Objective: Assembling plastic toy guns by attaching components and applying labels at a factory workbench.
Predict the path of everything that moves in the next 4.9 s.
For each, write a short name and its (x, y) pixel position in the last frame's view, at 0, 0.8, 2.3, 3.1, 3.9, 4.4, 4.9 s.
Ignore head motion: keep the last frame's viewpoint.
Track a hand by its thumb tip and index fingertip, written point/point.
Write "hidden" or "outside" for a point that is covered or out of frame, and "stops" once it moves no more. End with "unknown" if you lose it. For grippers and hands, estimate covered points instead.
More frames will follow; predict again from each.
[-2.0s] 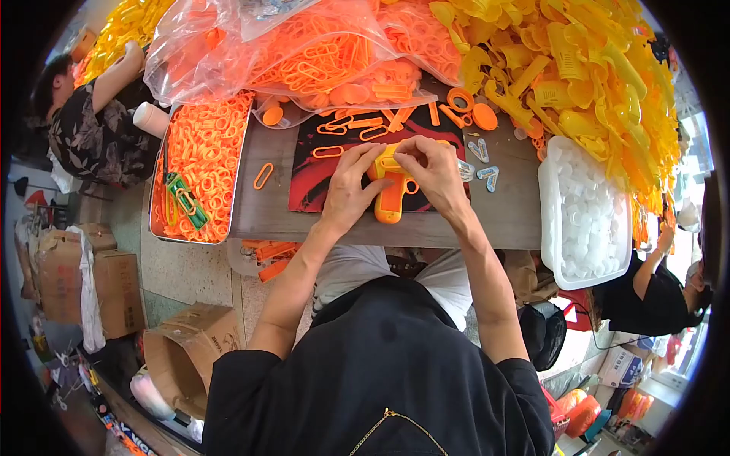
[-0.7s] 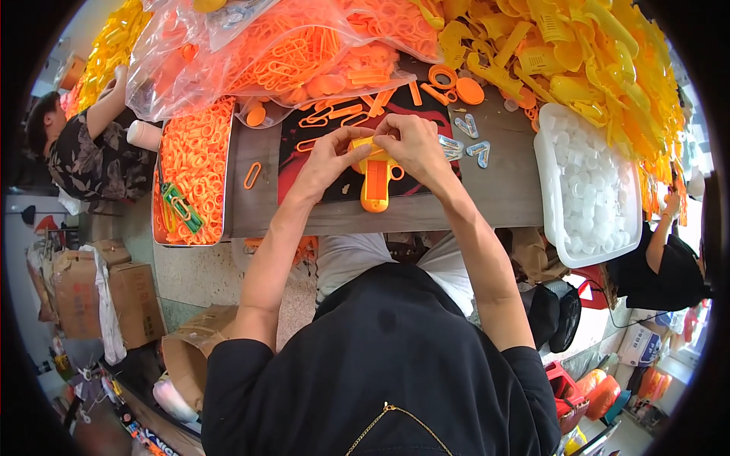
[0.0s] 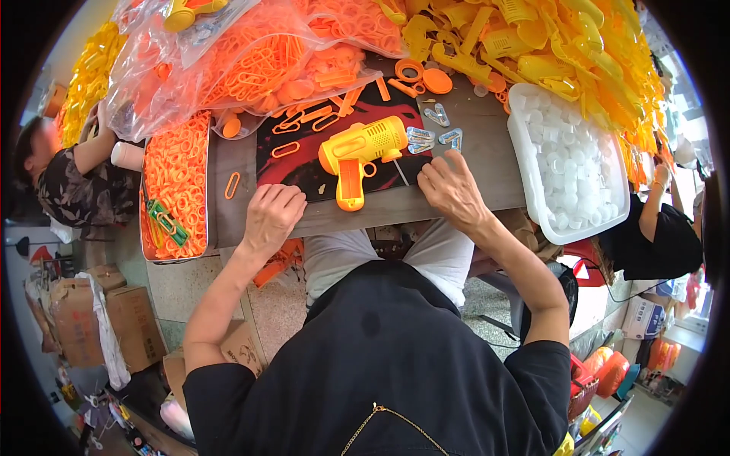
yellow toy gun with orange grip panel: (358, 149) (358, 149) (362, 152) (344, 147) (349, 144) (352, 159) (333, 159)
small blue label sticker: hidden (438, 162) (371, 148) (368, 148) (365, 145) hidden hidden
left hand: (302, 205)/(301, 197) (344, 188)/(325, 151) (359, 159)/(355, 142) (364, 159)/(357, 143) (353, 158)/(357, 146) (363, 169)/(360, 134) (288, 162)/(281, 161)
right hand: (433, 189)/(428, 177) (446, 165)/(450, 163) (385, 145)/(396, 141) (399, 148)/(388, 128) (380, 166)/(376, 123) (383, 143)/(377, 117) (362, 158)/(362, 124)

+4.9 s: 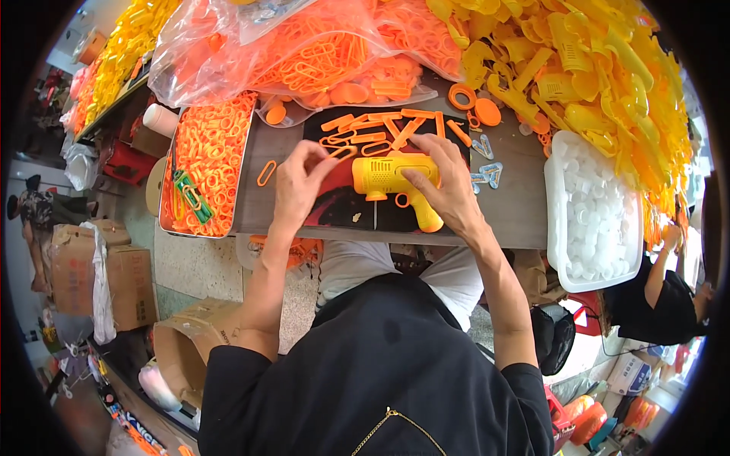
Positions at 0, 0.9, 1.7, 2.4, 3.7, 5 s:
yellow toy gun with orange grip panel: (401, 178) (414, 175) (432, 185) (432, 185) (410, 176) (410, 173)
orange oval loop: (341, 153) (391, 164) hidden hidden hidden hidden
small blue label sticker: hidden (494, 168) (497, 169) (439, 159) (408, 167) (403, 167)
left hand: (331, 160)/(324, 157) (404, 175)/(403, 156) (468, 169)/(478, 150) (431, 161)/(432, 140) (398, 178)/(397, 164) (396, 177)/(395, 161)
right hand: (408, 173)/(415, 140) (411, 172)/(417, 167) (490, 181)/(499, 178) (449, 158)/(448, 166) (427, 195)/(412, 171) (424, 187)/(416, 165)

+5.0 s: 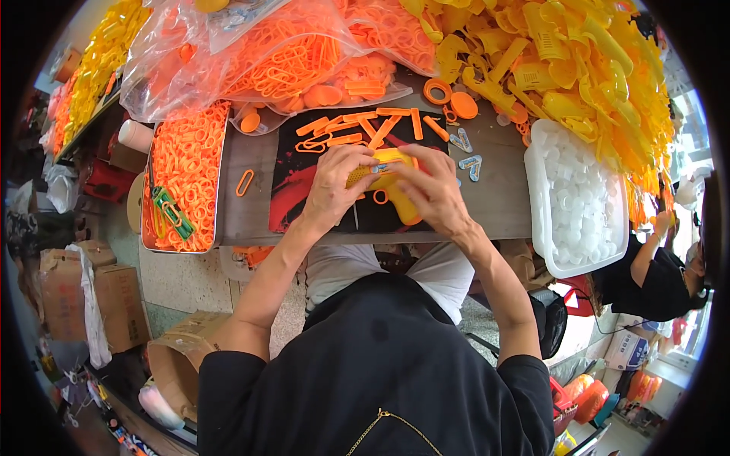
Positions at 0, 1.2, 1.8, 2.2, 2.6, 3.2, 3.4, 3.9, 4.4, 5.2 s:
yellow toy gun with orange grip panel: (389, 174) (389, 169) (419, 246) (548, 285) hidden hidden hidden hidden hidden hidden
yellow toy gun with orange grip panel: (212, 3) (212, 3) (212, 3) (212, 3) (212, 3) (212, 3) (212, 3) outside (308, 134) (406, 156)
large orange nozzle ring: (437, 91) (437, 91) (437, 91) (437, 91) (437, 91) (437, 91) (437, 91) (437, 91) (435, 91) (435, 138)
left hand: (374, 178)/(373, 162) (372, 186)/(383, 173) (376, 257)/(398, 201) (414, 270)/(436, 240) (365, 251)/(378, 226) (203, 82)/(206, 72) outside outside (320, 152)/(305, 111) (413, 180)/(411, 129)
right hand: (403, 186)/(394, 165) (394, 167)/(395, 151) (395, 257)/(414, 212) (547, 273)/(555, 274) (507, 268)/(514, 264) (478, 189)/(471, 194) (477, 188)/(472, 194) (460, 142)/(461, 139) (451, 87)/(437, 81) (427, 129)/(427, 125)

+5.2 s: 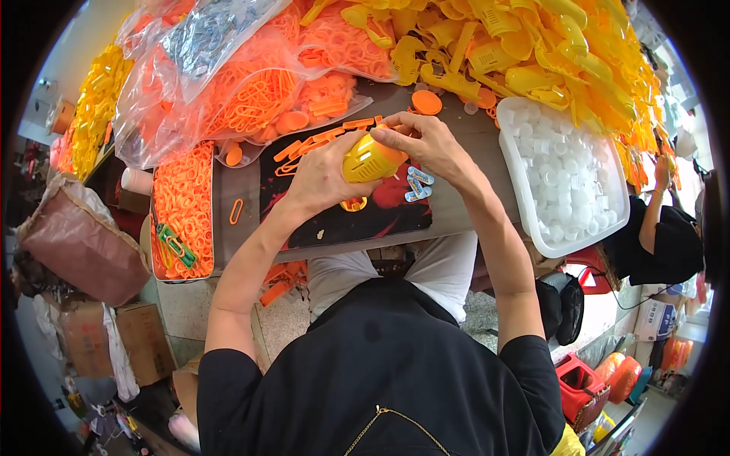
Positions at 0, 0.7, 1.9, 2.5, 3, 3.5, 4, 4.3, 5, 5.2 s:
yellow toy gun with orange grip panel: (367, 163) (385, 210) (294, 175) (323, 159) (328, 164) (315, 172) (329, 185) (326, 176) (338, 182) (335, 180)
large orange nozzle ring: (389, 140) (411, 211) (262, 148) (290, 141) (300, 140) (283, 154) hidden hidden hidden hidden
orange plastic strip: hidden hidden (335, 156) (348, 186) hidden hidden hidden hidden hidden hidden
left hand: (377, 184)/(367, 137) (384, 235)/(408, 185) (260, 169)/(288, 148) (346, 164)/(290, 135) (343, 165)/(307, 143) (324, 172)/(290, 156) (341, 213)/(313, 169) (342, 204)/(311, 163) (351, 206)/(322, 161) (353, 207)/(322, 161)
right hand: (375, 134)/(382, 130) (384, 162)/(372, 173) (348, 144)/(357, 149) (361, 186)/(365, 195) (339, 197)/(350, 152) (333, 199)/(339, 154) (410, 106)/(412, 101) (429, 107)/(426, 101) (419, 108)/(425, 92) (414, 105)/(420, 93)

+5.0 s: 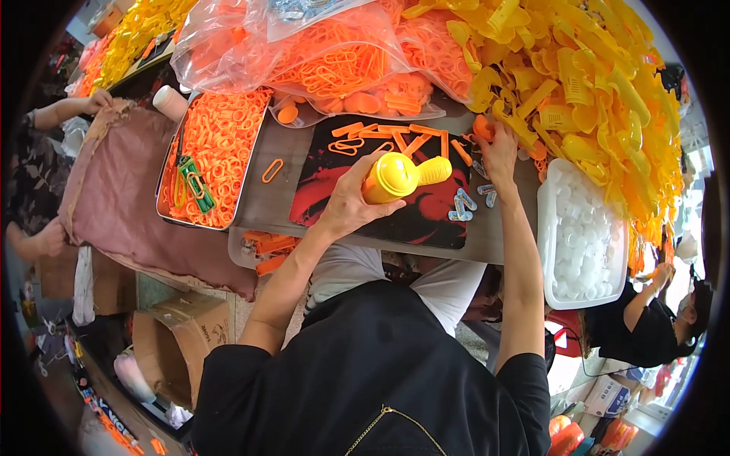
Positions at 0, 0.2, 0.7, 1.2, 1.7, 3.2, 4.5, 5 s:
yellow toy gun with orange grip panel: (397, 178) (397, 175) (411, 170) (431, 188) (426, 189) (425, 217) (375, 209) (408, 235)
round orange cap: (484, 128) (478, 126) (449, 131) (484, 128) stops
left hand: (402, 205)/(389, 152) (405, 206)/(391, 152) (420, 199)/(405, 147) (436, 211)/(434, 151) (425, 215)/(437, 163) (426, 234)/(436, 198) (377, 227)/(367, 163) (406, 259)/(424, 204)
right hand: (479, 136)/(489, 124) (477, 132)/(486, 123) (461, 131)/(445, 124) (454, 172)/(448, 155) (450, 180)/(443, 159) (405, 177)/(406, 176) (435, 188)/(403, 175) (434, 186)/(411, 212)

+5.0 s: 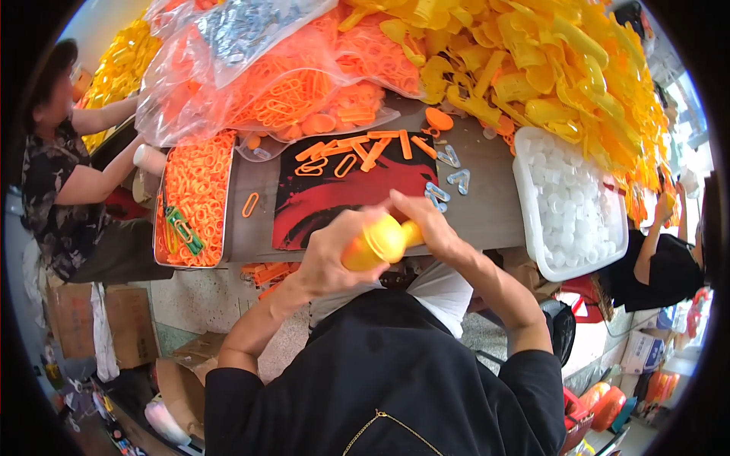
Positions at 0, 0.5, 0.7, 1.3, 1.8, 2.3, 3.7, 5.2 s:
yellow toy gun with orange grip panel: (378, 242) (338, 225) (308, 236) (301, 242) (348, 209) (362, 201) (379, 185) (363, 202)
large orange nozzle ring: hidden hidden hidden hidden (329, 169) (355, 161) (375, 164) hidden
small orange collar ring: hidden hidden hidden (369, 84) (405, 171) (393, 176) hidden hidden
left hand: (380, 265)/(381, 209) (334, 205)/(327, 192) (294, 216)/(290, 202) (289, 229)/(282, 209) (355, 200)/(328, 165) (371, 195)/(349, 156) (400, 192)/(362, 145) (349, 192)/(342, 164)
right hand: (393, 189)/(379, 219) (374, 214)/(381, 220) (387, 104)/(388, 105) (376, 87)/(369, 86) (399, 164)/(384, 162) (393, 175)/(382, 167) (402, 187)/(390, 160) (370, 178)/(370, 175)

